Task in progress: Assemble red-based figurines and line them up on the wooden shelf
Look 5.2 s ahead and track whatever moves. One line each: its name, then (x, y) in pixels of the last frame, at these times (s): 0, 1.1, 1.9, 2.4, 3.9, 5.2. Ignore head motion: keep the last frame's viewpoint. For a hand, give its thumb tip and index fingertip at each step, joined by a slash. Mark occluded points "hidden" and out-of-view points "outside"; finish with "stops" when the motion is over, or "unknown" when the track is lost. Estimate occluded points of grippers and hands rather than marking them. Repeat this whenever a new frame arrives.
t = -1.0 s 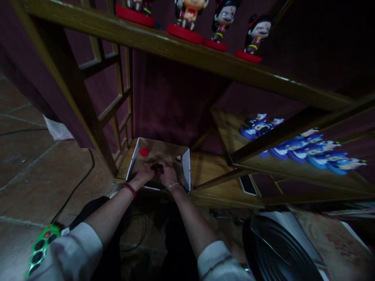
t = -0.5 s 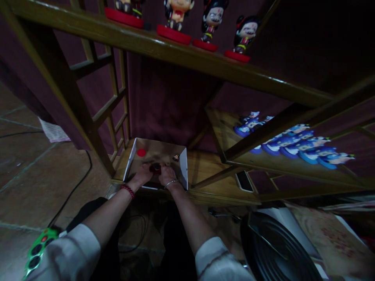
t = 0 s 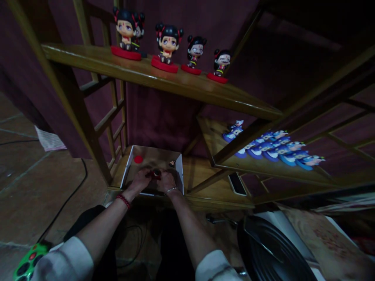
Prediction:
black-haired figurine on red base: (155, 175) (160, 181) (177, 179) (214, 157) (233, 42) (208, 62)
left hand: (150, 178)/(153, 174) (159, 187)/(158, 178) (179, 197)/(171, 173) (204, 182)/(185, 154) (229, 80)/(229, 56) (256, 63)/(221, 66)
right hand: (157, 181)/(158, 174) (159, 191)/(159, 183) (175, 193)/(182, 186) (201, 187)/(200, 160) (215, 80)/(217, 64) (203, 81)/(208, 67)

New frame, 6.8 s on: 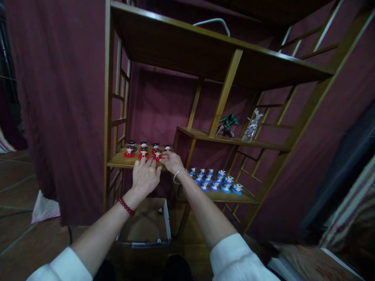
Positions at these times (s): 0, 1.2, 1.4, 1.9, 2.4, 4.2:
left hand: (161, 166)/(157, 162) (155, 186)/(160, 176) (155, 192)/(160, 184) (149, 216)/(156, 207) (141, 229)/(146, 228) (133, 215)/(133, 207)
right hand: (159, 160)/(160, 156) (162, 179)/(157, 176) (159, 187)/(155, 183) (155, 211)/(148, 206) (153, 227)/(149, 225) (156, 216)/(153, 215)

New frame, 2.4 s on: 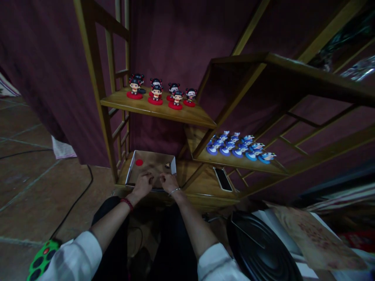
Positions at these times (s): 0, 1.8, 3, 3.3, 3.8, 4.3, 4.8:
round red base: (139, 162) (141, 160) (145, 165) (146, 166) (150, 166) (154, 168) (154, 173)
small black-haired figurine: (168, 165) (167, 165) (163, 170) (163, 170) (164, 169) stops
left hand: (150, 180)/(155, 179) (142, 166)/(142, 160) (144, 166)/(144, 162) (146, 168)/(145, 166) (152, 169)/(153, 167) (153, 171)/(155, 166) (153, 173)/(155, 170)
right hand: (162, 179)/(158, 177) (165, 170)/(162, 168) (161, 174)/(161, 171) (161, 172)/(160, 171) (163, 170)/(163, 168) stops

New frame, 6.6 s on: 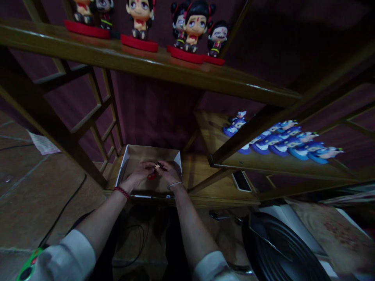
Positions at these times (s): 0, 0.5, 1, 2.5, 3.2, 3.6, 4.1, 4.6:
round red base: (152, 174) (151, 174) (151, 175) (151, 174) (151, 172) (151, 170) (154, 169) (154, 165)
left hand: (156, 170)/(158, 167) (156, 169)/(156, 166) (155, 167)/(156, 164) (148, 174)/(151, 170) (149, 178)/(152, 172) (154, 176)/(155, 170) (157, 175)/(156, 167) (155, 170)/(156, 161)

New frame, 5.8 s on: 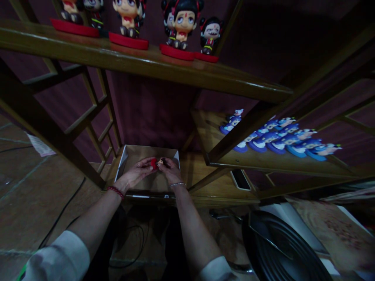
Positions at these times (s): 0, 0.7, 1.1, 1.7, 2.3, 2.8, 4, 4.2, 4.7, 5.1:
round red base: (153, 163) (153, 164) (153, 165) (153, 167) (154, 167) (154, 166) (152, 172) (150, 173) (149, 176) (149, 177)
small black-haired figurine: (161, 162) (161, 163) (161, 164) (161, 164) (161, 164) (161, 164) (159, 169) (157, 171) (153, 174) (153, 175)
left hand: (153, 168)/(155, 159) (154, 169)/(155, 162) (154, 169)/(155, 163) (154, 169)/(155, 165) (156, 170)/(155, 165) (156, 171)/(156, 164) (155, 178)/(156, 171) (154, 180)/(154, 174) (150, 180)/(152, 176) (150, 180)/(153, 175)
right hand: (159, 164)/(161, 159) (158, 165)/(160, 160) (157, 166)/(159, 161) (158, 167)/(158, 162) (158, 167)/(158, 162) (158, 166)/(158, 163) (157, 172)/(155, 169) (156, 174)/(154, 171) (154, 177)/(151, 171) (155, 177)/(152, 172)

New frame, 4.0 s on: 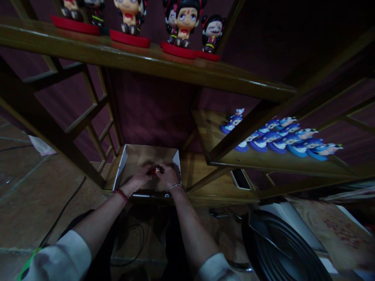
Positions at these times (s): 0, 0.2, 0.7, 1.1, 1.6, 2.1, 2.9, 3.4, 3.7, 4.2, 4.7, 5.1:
round red base: (152, 171) (150, 172) (149, 176) (149, 176) (150, 177) (150, 176) (150, 175) (147, 179) (147, 182) (147, 188) (149, 198) (160, 210)
small black-haired figurine: (159, 169) (157, 171) (154, 173) (153, 174) (153, 174) (155, 172) (156, 173) (152, 175) (152, 175) (153, 179) (158, 188) (170, 195)
left hand: (155, 178)/(157, 171) (154, 179)/(155, 173) (150, 180)/(152, 175) (150, 179)/(153, 174) (147, 180)/(153, 172) unknown
right hand: (157, 172)/(155, 169) (156, 173)/(154, 170) (155, 176)/(151, 171) (155, 176)/(152, 171) (155, 177)/(152, 172) (155, 177)/(153, 169) (156, 176)/(154, 166) (154, 181)/(151, 174) (152, 185)/(150, 177) (145, 202)/(148, 185) (150, 227)/(154, 191) unknown

